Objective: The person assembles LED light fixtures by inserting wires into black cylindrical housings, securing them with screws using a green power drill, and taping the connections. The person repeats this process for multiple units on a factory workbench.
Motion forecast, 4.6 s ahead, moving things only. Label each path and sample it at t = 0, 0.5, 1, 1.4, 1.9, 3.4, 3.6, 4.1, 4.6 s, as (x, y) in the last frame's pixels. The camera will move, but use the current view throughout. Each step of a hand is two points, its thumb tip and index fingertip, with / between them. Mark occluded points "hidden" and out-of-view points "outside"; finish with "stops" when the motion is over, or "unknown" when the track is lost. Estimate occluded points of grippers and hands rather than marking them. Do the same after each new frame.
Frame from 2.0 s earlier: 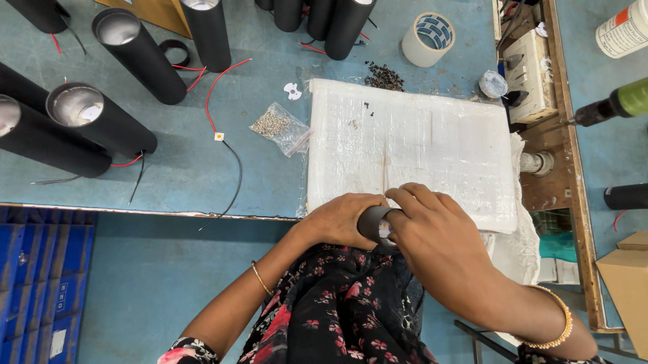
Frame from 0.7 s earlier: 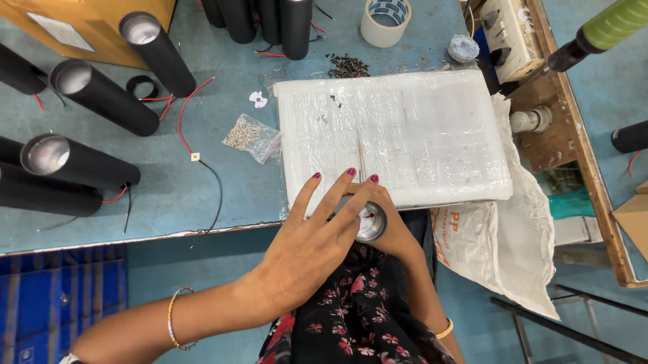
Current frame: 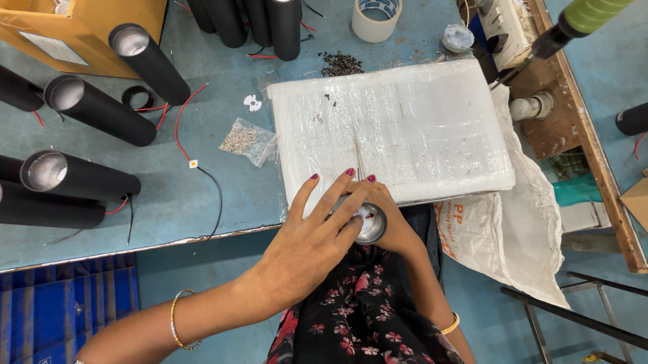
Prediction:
black cylindrical housing: (369, 223) (369, 225) (367, 225) (366, 226) (366, 225) (365, 206) stops
left hand: (342, 242)/(350, 222) (343, 241)/(348, 220) (344, 239)/(349, 221) (344, 238)/(344, 223) (344, 237)/(344, 224) (343, 225)/(345, 203) stops
right hand: (345, 230)/(342, 195) (346, 229)/(345, 191) (345, 232)/(343, 192) (345, 228)/(343, 190) (343, 229)/(343, 191) (321, 123)/(325, 117) (324, 120)/(328, 118) (450, 95)/(449, 93) (452, 94)/(451, 92)

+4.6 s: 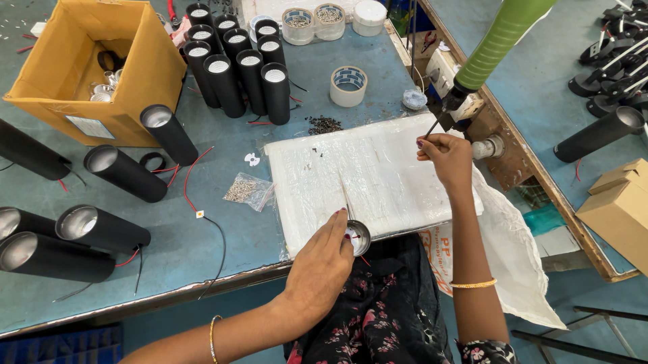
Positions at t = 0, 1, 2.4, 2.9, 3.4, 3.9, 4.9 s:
green power screwdriver: (501, 40) (534, 50) (535, 40) (523, 43) (529, 78) (489, 110) (484, 124)
right hand: (421, 141)/(420, 139) (435, 161)/(439, 162) (451, 158)/(455, 143) (614, 20)/(531, 32) (622, 80)/(500, 90) (562, 148)/(412, 168) (506, 186)/(391, 177)

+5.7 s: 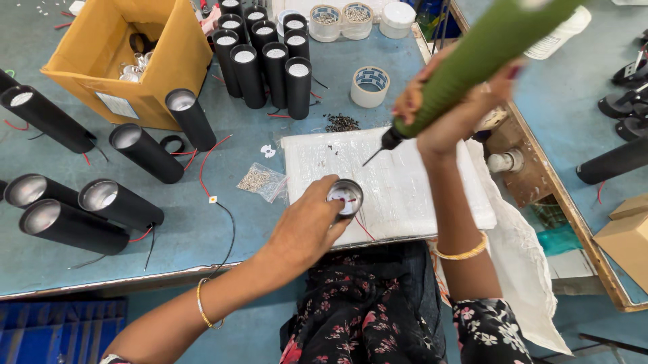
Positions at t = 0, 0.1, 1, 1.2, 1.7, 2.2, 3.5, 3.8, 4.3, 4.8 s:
black cylindrical housing: (344, 200) (342, 203) (340, 201) (340, 201) (340, 201) (340, 201) (340, 201) (340, 201) (360, 223) (351, 229)
green power screwdriver: (476, 56) (436, 59) (444, 69) (456, 70) (469, 71) (519, 92) (528, 166) (543, 162) (572, 179) (531, 167)
left hand: (344, 225)/(337, 208) (343, 225)/(336, 209) (321, 169)/(318, 163) (322, 166)/(320, 162) (325, 159)/(323, 159) (307, 213)/(302, 207) (358, 255)/(354, 238) (353, 246)/(325, 206) (365, 243)/(355, 209) (349, 258)/(344, 230)
right hand: (513, 80)/(429, 84) (462, 83)/(397, 81) (466, 98)/(405, 96) (477, 100)/(415, 97) (492, 103)/(427, 105) (575, 124)/(482, 145) (608, 208)/(478, 168) outside/(506, 173) (628, 144)/(577, 155) (634, 193)/(495, 164)

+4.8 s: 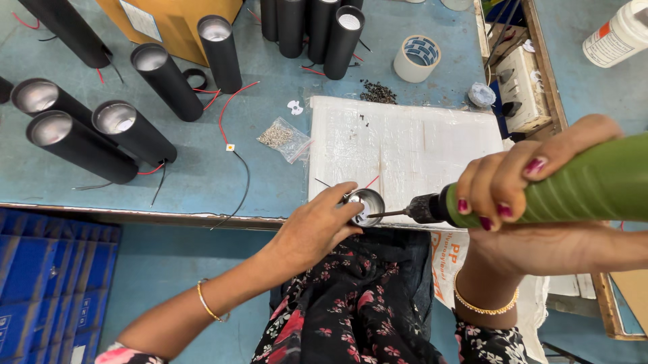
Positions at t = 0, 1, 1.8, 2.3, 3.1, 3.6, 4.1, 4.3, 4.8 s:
black cylindrical housing: (366, 208) (378, 213) (380, 207) (382, 210) (373, 211) (380, 216) (377, 213) stops
green power screwdriver: (577, 184) (552, 206) (547, 237) (544, 243) (539, 235) (546, 249) (550, 203) (540, 185) (526, 170)
left hand: (357, 236)/(358, 207) (369, 237)/(361, 222) (371, 233)/(363, 222) (370, 234)/(363, 224) (382, 239)/(373, 179) (384, 237)/(383, 196) stops
right hand: outside/(549, 174) (604, 272)/(520, 199) (609, 304)/(512, 214) (613, 306)/(508, 220) (604, 293)/(505, 203) (483, 232)/(496, 220) (515, 186)/(532, 165) (480, 171)/(495, 155) (458, 160)/(466, 154)

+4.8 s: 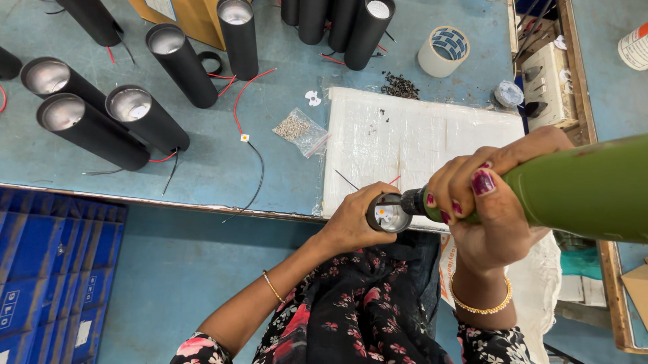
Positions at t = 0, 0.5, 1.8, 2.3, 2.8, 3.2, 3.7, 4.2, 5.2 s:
black cylindrical housing: (389, 213) (391, 216) (391, 216) (393, 217) (395, 220) (399, 219) (398, 209) (254, 139) (195, 135)
green power screwdriver: (572, 190) (558, 195) (601, 194) (580, 220) (568, 224) (550, 239) (534, 193) (595, 170) outside
left hand: (393, 236)/(397, 197) (396, 239)/(399, 200) (395, 238)/(398, 199) (396, 243)/(399, 201) (404, 241)/(403, 203) (411, 243)/(406, 201) (406, 229)/(406, 192) (296, 136)/(262, 110) (228, 129)/(180, 129)
right hand: (495, 173)/(503, 167) (476, 175)/(495, 175) (559, 192)/(568, 174) (547, 216)/(561, 197) (550, 207)/(591, 197) (534, 229)/(580, 220) (560, 149)/(595, 129) (578, 149)/(621, 136) (427, 170)/(441, 160)

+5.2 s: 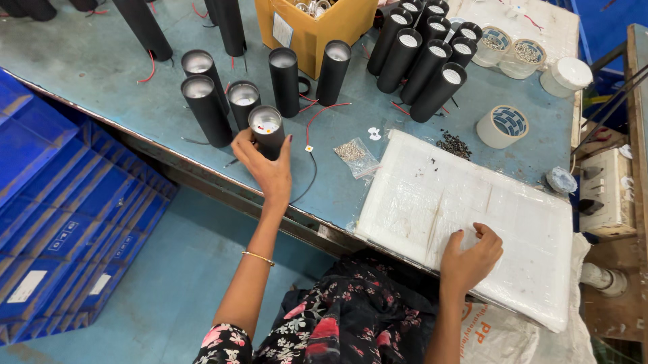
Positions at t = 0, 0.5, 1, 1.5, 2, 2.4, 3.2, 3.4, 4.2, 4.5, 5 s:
black cylindrical housing: (267, 132) (270, 119) (257, 104) (260, 114) hidden hidden (253, 115) stops
left hand: (292, 139)/(255, 127) (290, 127)/(235, 105) (282, 109)/(238, 80) (281, 126)/(233, 101) (303, 181)/(298, 179) (351, 194)/(343, 200) (385, 206)/(377, 216) (388, 208)/(380, 218) (402, 214)/(396, 213) (346, 106)/(315, 77) (346, 89)/(320, 61)
right hand: (460, 233)/(476, 227) (465, 229)/(473, 222) (460, 226)/(463, 223) (458, 227)/(461, 222) (429, 265)/(433, 260) (459, 299)/(456, 291) (506, 278)/(503, 277) (509, 276)/(506, 274) (525, 302)/(523, 299) (518, 300)/(511, 299) (509, 293)/(506, 288)

